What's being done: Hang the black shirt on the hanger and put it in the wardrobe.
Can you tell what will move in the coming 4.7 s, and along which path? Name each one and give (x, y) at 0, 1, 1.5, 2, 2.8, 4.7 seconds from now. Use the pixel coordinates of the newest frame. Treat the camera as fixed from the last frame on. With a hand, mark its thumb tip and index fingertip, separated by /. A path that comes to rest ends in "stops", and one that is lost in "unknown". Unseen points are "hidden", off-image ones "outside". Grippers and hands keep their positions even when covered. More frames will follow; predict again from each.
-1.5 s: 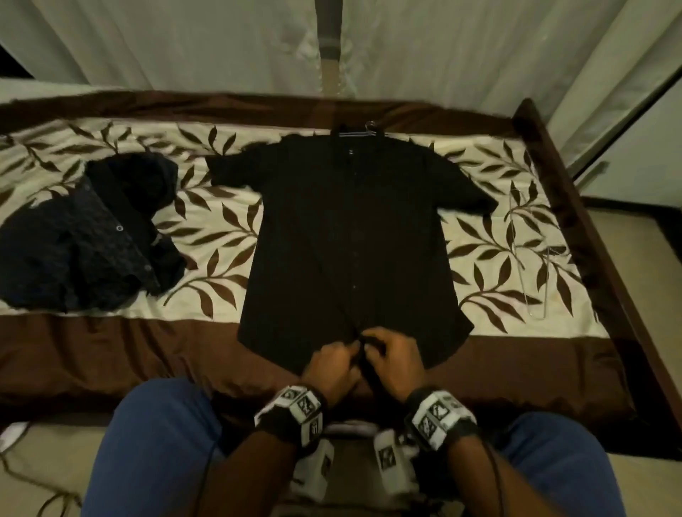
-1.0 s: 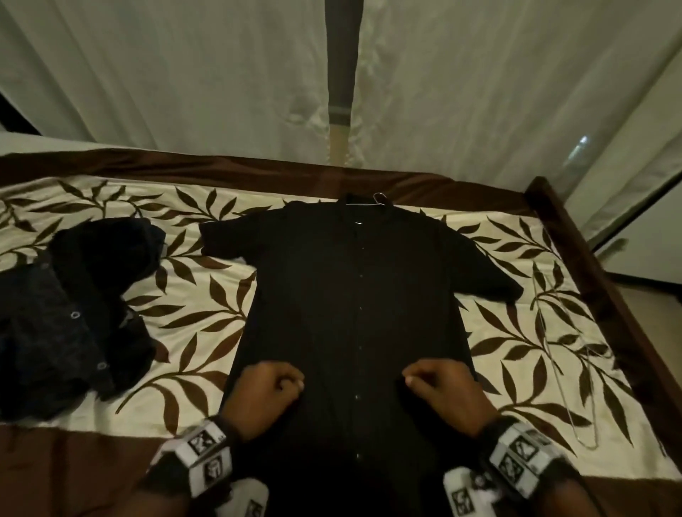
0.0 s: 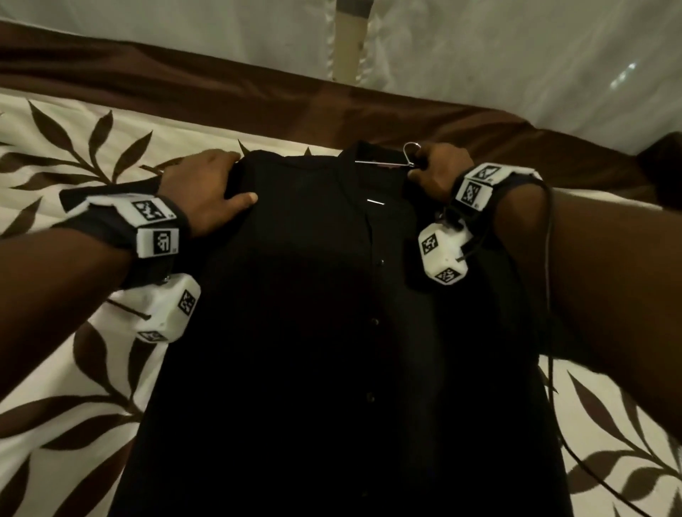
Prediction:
wire hanger: (386, 171) (444, 62) hidden hidden hidden hidden
left hand: (254, 195)/(231, 155) (177, 176)/(164, 159) unknown
right hand: (412, 172)/(417, 163) (505, 5)/outside unknown

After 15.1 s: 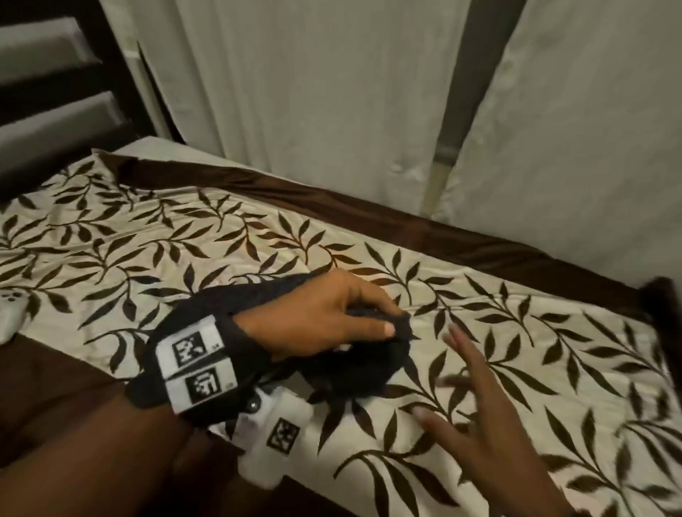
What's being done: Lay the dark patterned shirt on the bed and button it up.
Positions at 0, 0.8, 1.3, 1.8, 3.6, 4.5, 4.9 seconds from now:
dark patterned shirt: hidden outside outside outside hidden (210, 430) outside

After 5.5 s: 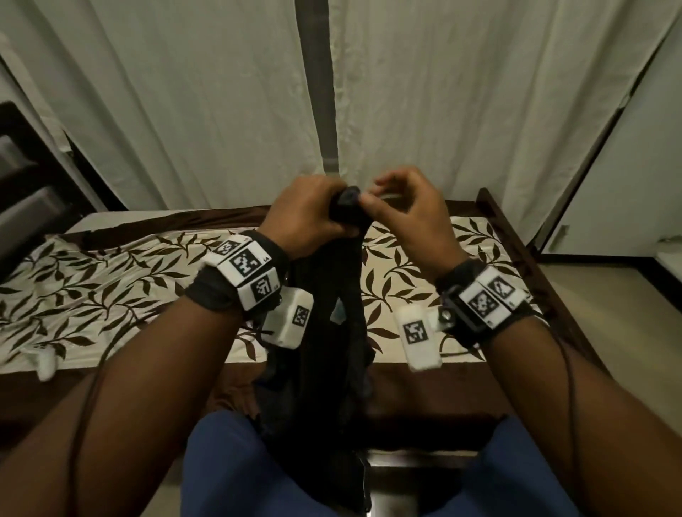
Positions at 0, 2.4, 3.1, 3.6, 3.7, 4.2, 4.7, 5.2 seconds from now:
dark patterned shirt: (325, 346) (364, 244) (365, 304) (366, 301) (365, 303) (357, 311) (363, 316) (363, 316)
wire hanger: (503, 305) (503, 305) (503, 305) (503, 305) (503, 305) (503, 305) (503, 305) (500, 289)
left hand: (357, 230)/(356, 205) (225, 91)/(219, 103) (296, 352)/(284, 359) (261, 349)/(249, 333) (301, 357)/(290, 336) (359, 399)/(362, 391) (329, 388)/(331, 375) (317, 402)/(321, 405)
right hand: (363, 199)/(374, 184) (481, 72)/(480, 87) (451, 338)/(482, 330) (499, 304)/(500, 303) (459, 305)/(459, 306) (446, 371)/(443, 364) (490, 338)/(517, 333) (488, 320)/(496, 320)

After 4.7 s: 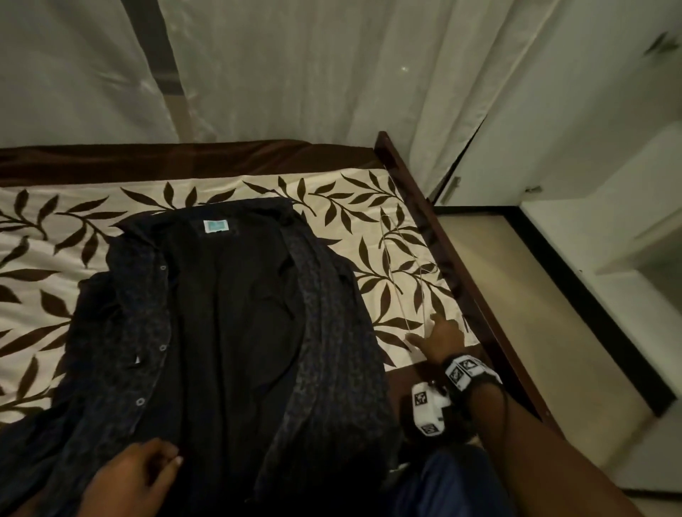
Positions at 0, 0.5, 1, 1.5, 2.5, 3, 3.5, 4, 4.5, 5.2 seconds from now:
dark patterned shirt: (229, 357) (229, 357) (229, 357) (224, 339) (227, 312) (230, 319) (233, 322) (246, 317) (234, 323) (234, 325)
wire hanger: (413, 277) (408, 266) (287, 358) (305, 291) (261, 231) (220, 244) (207, 238) (195, 244) (220, 246) (224, 246)
left hand: (176, 482)/(175, 466) (164, 494)/(168, 505) (200, 431)/(192, 337) (204, 319)/(190, 275) (177, 253)/(183, 222) (210, 266)/(195, 224) (217, 260)/(194, 224) (199, 265)/(179, 231) (199, 253)/(201, 226) (231, 259)/(226, 253)
right hand: (403, 338)/(429, 323) (399, 313)/(408, 313) (381, 387)/(355, 345) (315, 335)/(308, 271) (262, 252)/(257, 208) (228, 262)/(224, 220) (211, 249)/(212, 218) (283, 203)/(285, 200) (246, 239)/(244, 229) (255, 245)/(253, 231)

